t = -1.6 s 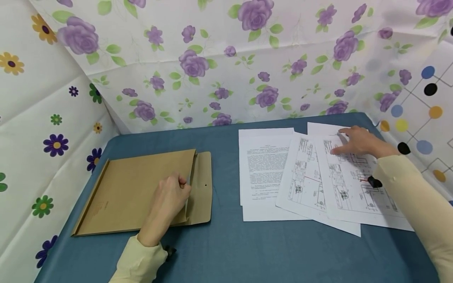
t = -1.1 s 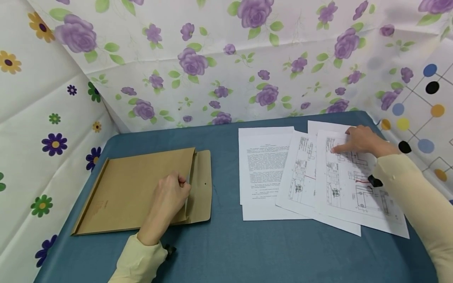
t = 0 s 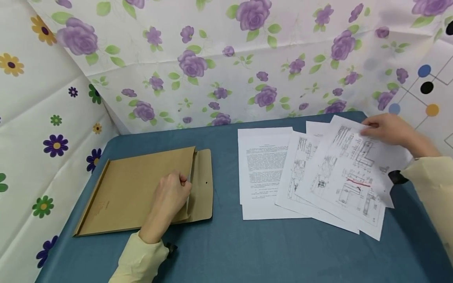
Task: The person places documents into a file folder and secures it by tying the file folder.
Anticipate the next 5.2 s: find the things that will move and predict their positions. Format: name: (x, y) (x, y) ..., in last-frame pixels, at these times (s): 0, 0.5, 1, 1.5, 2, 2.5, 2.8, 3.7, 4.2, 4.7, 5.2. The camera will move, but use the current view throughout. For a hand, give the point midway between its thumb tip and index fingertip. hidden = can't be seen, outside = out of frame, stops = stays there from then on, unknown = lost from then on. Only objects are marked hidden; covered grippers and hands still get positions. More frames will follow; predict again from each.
technical drawing sheet with thick red mark: (350, 172) (361, 165) (350, 154) (326, 140) (299, 150) (276, 163) (265, 170) (245, 170) (241, 170) (229, 178) (218, 186)
right hand: (353, 131) (368, 124) (367, 117) (357, 115) (329, 128) (305, 139) (294, 144) (273, 149) (270, 151) (258, 159) (247, 165)

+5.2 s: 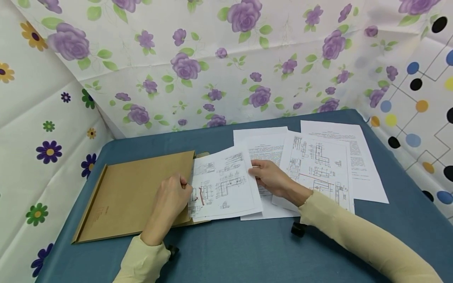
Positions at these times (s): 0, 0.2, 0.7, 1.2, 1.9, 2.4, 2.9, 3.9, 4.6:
technical drawing sheet with thick red mark: (214, 187) (211, 189) (201, 192) (203, 188) (202, 187) (200, 188) (196, 190) (191, 194) hidden
right hand: (243, 166) (239, 168) (234, 179) (225, 177) (213, 178) (206, 181) (199, 184) (191, 187) (194, 188)

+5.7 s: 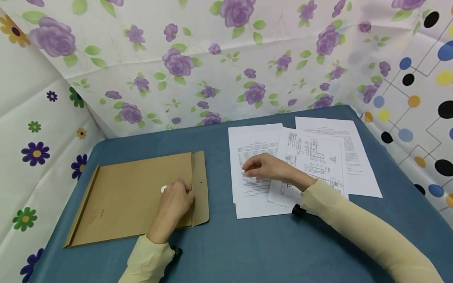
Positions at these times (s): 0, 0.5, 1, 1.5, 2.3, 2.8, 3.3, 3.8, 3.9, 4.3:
right hand: (241, 172) (269, 157) (288, 144) (303, 133) (297, 135) (296, 140) stops

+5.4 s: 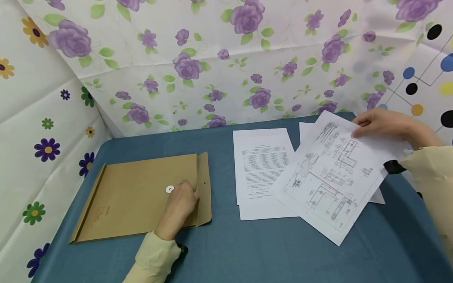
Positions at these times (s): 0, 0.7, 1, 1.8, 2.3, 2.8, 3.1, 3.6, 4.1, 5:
technical drawing sheet with thin red line: (335, 173) (321, 156) (309, 141) (280, 154) (262, 168) (253, 174) (247, 174) (240, 175) (230, 180) (211, 186)
right hand: (342, 133) (342, 124) (336, 119) (308, 133) (292, 148) (284, 154) (279, 158) (270, 161) (261, 167) (246, 178)

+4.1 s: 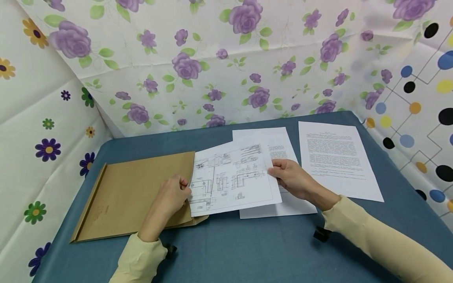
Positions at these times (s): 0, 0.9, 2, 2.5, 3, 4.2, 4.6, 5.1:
technical drawing sheet with thin red line: (229, 179) (211, 185) (207, 182) (205, 181) (205, 181) (199, 185) (196, 190) (196, 193)
right hand: (261, 166) (245, 177) (227, 175) (222, 177) (220, 179) (204, 183) (199, 183) (199, 179)

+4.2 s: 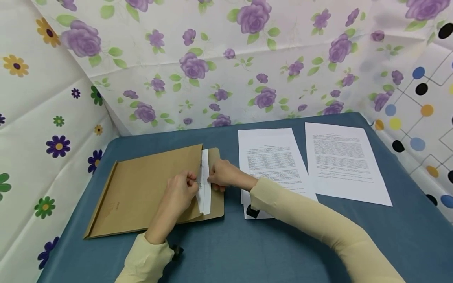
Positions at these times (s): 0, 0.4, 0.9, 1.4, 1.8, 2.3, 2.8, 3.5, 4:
left hand: (193, 182) (194, 182) (194, 182) (196, 183) (197, 185) (198, 187) (201, 188) stops
right hand: (210, 182) (204, 182) (204, 179) (204, 178) (213, 176) (238, 162) (259, 145) stops

